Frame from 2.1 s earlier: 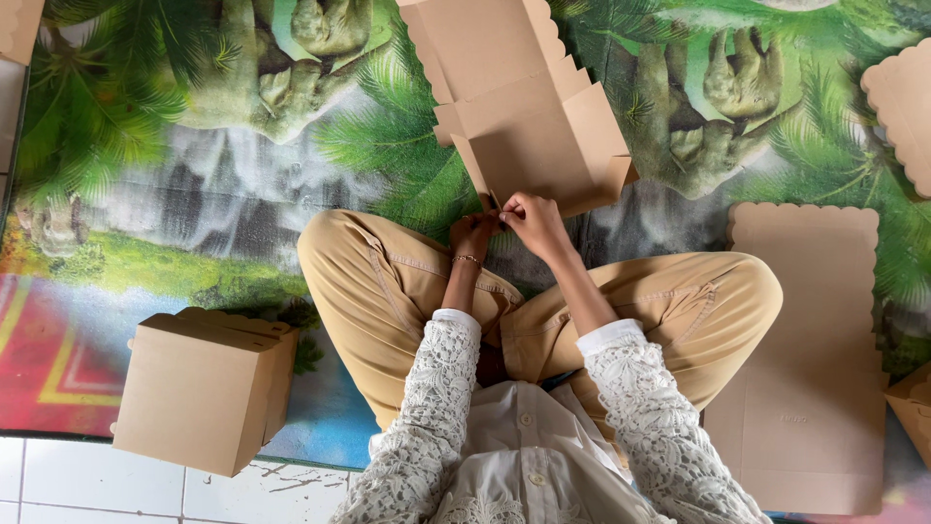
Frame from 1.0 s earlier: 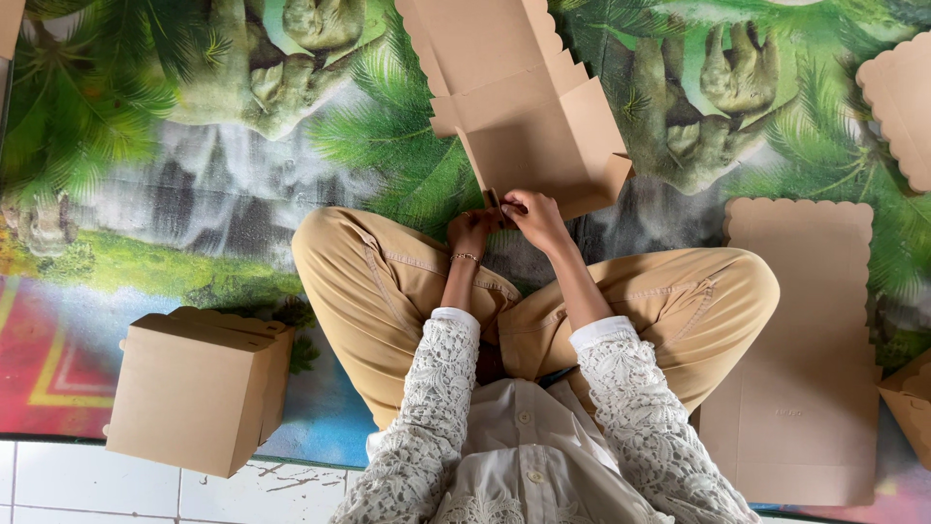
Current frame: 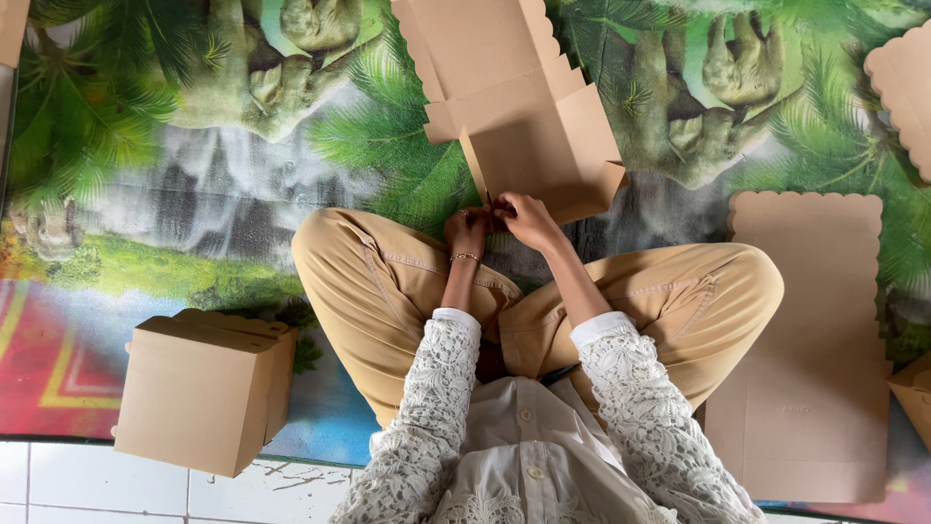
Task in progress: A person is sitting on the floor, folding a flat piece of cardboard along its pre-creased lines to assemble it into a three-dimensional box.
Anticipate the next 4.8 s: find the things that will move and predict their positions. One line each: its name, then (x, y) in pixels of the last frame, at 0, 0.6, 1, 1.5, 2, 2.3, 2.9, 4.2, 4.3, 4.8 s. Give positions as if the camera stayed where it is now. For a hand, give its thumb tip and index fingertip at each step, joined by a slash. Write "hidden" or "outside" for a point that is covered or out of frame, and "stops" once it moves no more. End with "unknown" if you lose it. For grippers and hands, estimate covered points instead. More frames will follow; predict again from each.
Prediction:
brown cardboard box blank with scalloped lid: (508, 96) (506, 95) (504, 100) (507, 101) (504, 96) (499, 98) (501, 99) (526, 90) (532, 81) (515, 86)
left hand: (489, 207)/(491, 215) (492, 214)/(481, 216) (482, 215)/(477, 209) (442, 195)/(441, 168) (526, 196)/(526, 207) (519, 203)/(515, 208) (527, 206)/(511, 204) (526, 174)/(520, 176) (533, 170)/(527, 169) (515, 179)/(509, 184)
right hand: (494, 211)/(493, 201) (509, 220)/(497, 197) (512, 217)/(504, 205) (598, 193)/(609, 195) (560, 204)/(568, 202) (556, 206)/(561, 202) (543, 209)/(546, 215) (542, 185)/(549, 173) (543, 183)/(562, 162) (529, 192)/(537, 172)

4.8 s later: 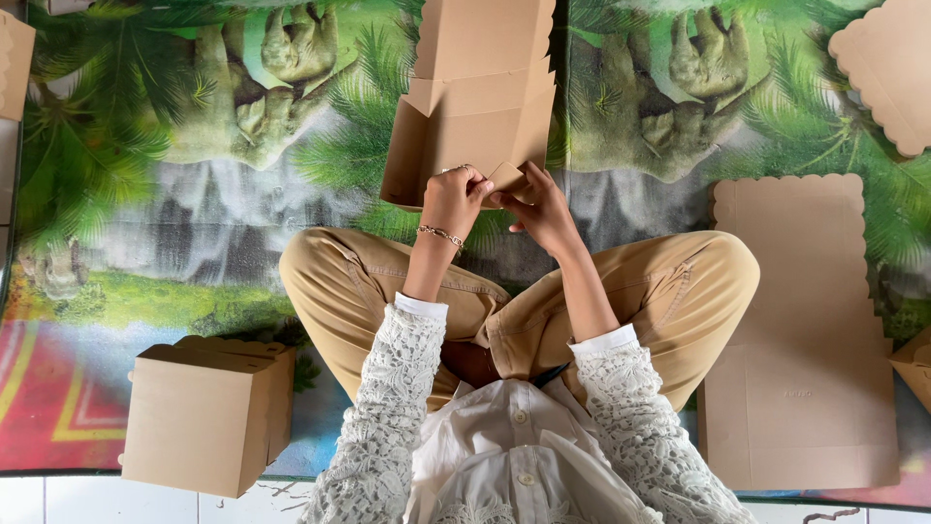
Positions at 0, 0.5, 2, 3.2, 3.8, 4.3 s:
brown cardboard box blank with scalloped lid: (477, 96) (473, 100) (449, 105) stops
left hand: (488, 184)/(482, 189) (484, 193)/(479, 195) (482, 198)/(482, 198) (483, 204)/(481, 208) stops
right hand: (499, 195)/(506, 175) (486, 201)/(493, 194) stops

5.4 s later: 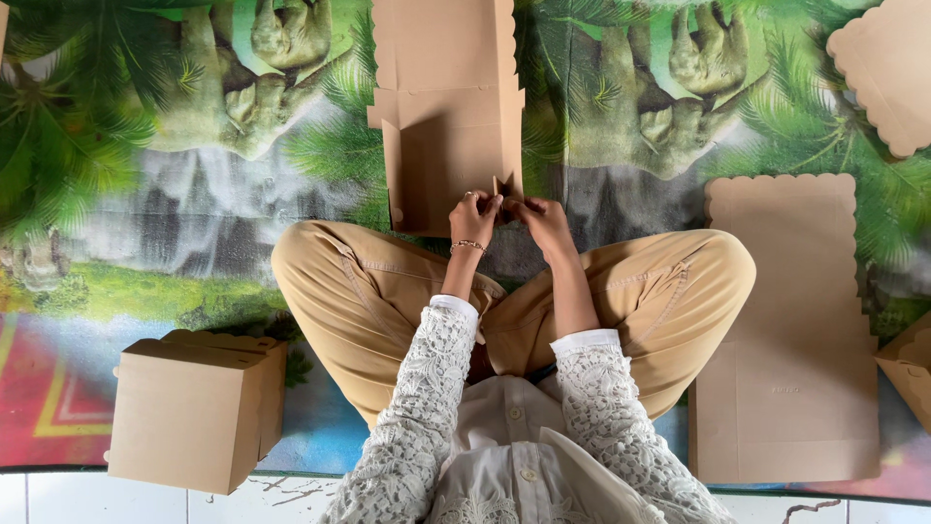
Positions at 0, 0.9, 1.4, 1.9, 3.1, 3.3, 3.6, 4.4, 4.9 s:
left hand: (500, 195)/(489, 200) (497, 201)/(494, 202) (494, 209)/(495, 210) (501, 205)/(494, 208) (498, 215)/(497, 213) (502, 214)/(500, 213) (498, 216)/(493, 210) (502, 218)/(501, 211) (505, 220)/(504, 213)

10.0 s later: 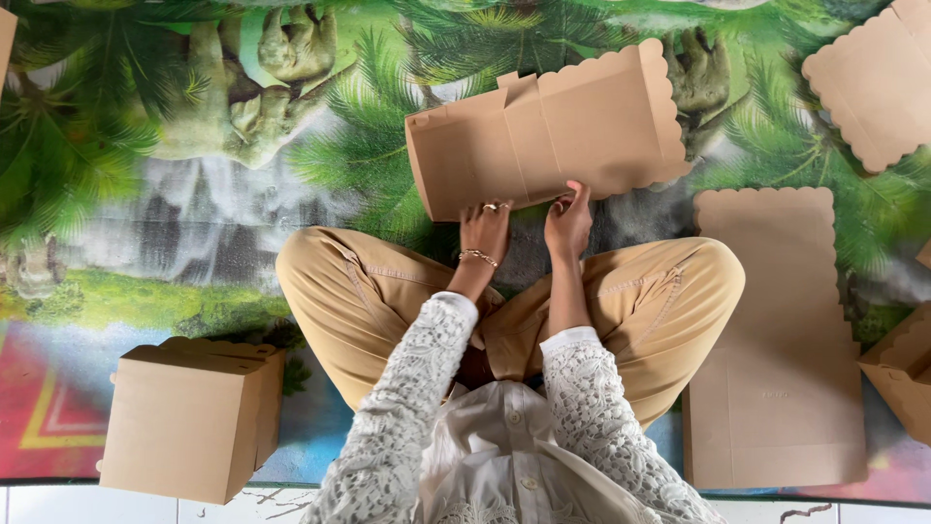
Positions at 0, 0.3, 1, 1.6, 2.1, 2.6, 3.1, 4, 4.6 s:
brown cardboard box blank with scalloped lid: (545, 134) (544, 136) (543, 128) (484, 131) (460, 142) (459, 146) (419, 168) (414, 154) (412, 153)
left hand: (499, 217)/(509, 204) (518, 214)/(523, 212) (517, 219)/(505, 193) (504, 197)/(499, 194) (499, 216)/(491, 205) (509, 182)/(487, 189) (503, 183)/(472, 162) (499, 171)/(486, 170) (497, 182)/(488, 182)
right hand: (560, 206)/(570, 184) (561, 207)/(558, 194) (541, 199)/(533, 194) (535, 213)/(529, 204) (517, 220)/(512, 195) (511, 199)/(523, 175) (520, 178)/(526, 144) (511, 184)/(515, 148) (512, 184)/(514, 148)

